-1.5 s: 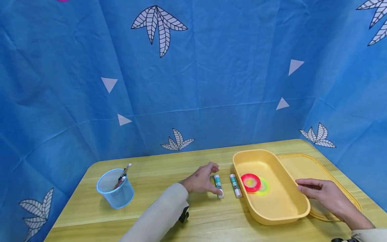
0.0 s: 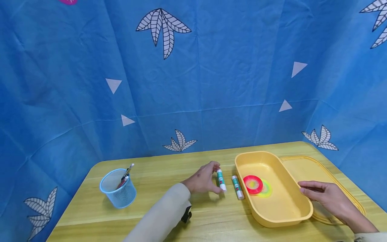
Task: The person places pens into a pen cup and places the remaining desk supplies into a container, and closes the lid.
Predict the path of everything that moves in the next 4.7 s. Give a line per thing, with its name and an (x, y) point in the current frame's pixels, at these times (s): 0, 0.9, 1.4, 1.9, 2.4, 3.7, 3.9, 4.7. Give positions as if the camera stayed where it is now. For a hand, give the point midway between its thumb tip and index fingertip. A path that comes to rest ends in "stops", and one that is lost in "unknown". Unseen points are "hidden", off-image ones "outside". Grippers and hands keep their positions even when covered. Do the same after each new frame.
green and white glue stick: (221, 180) (233, 173) (240, 173) (245, 175) (249, 176) (247, 188) stops
left hand: (224, 177) (236, 170) (243, 170) (247, 171) (251, 172) (240, 177) (240, 179) (238, 183)

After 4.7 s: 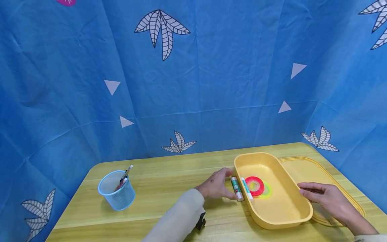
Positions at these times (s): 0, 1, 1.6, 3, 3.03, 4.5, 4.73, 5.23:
green and white glue stick: (237, 188) (236, 188) (234, 184) (242, 174) (242, 175) (251, 181) (251, 187) (251, 187)
left hand: (237, 184) (238, 187) (236, 181) (243, 172) (243, 172) (252, 176) (250, 174) (241, 175)

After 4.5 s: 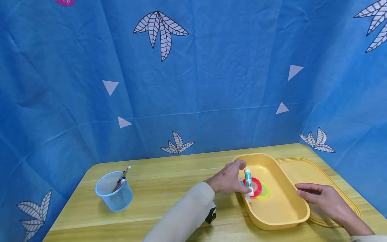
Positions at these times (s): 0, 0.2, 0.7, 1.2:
left hand: (249, 176) (247, 175) (239, 175) (236, 180)
right hand: (296, 188) (295, 187) (296, 187) (311, 186)

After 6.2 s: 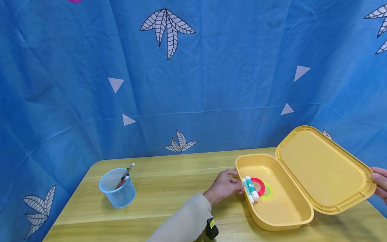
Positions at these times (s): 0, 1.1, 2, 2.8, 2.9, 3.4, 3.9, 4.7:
yellow plastic container lid: (323, 169) (309, 172) (290, 173) (274, 175) (272, 176) (272, 180) (273, 183) (273, 185)
right hand: (367, 171) (338, 171) (303, 186) (276, 198) (275, 200) (269, 208) (263, 211) (258, 215)

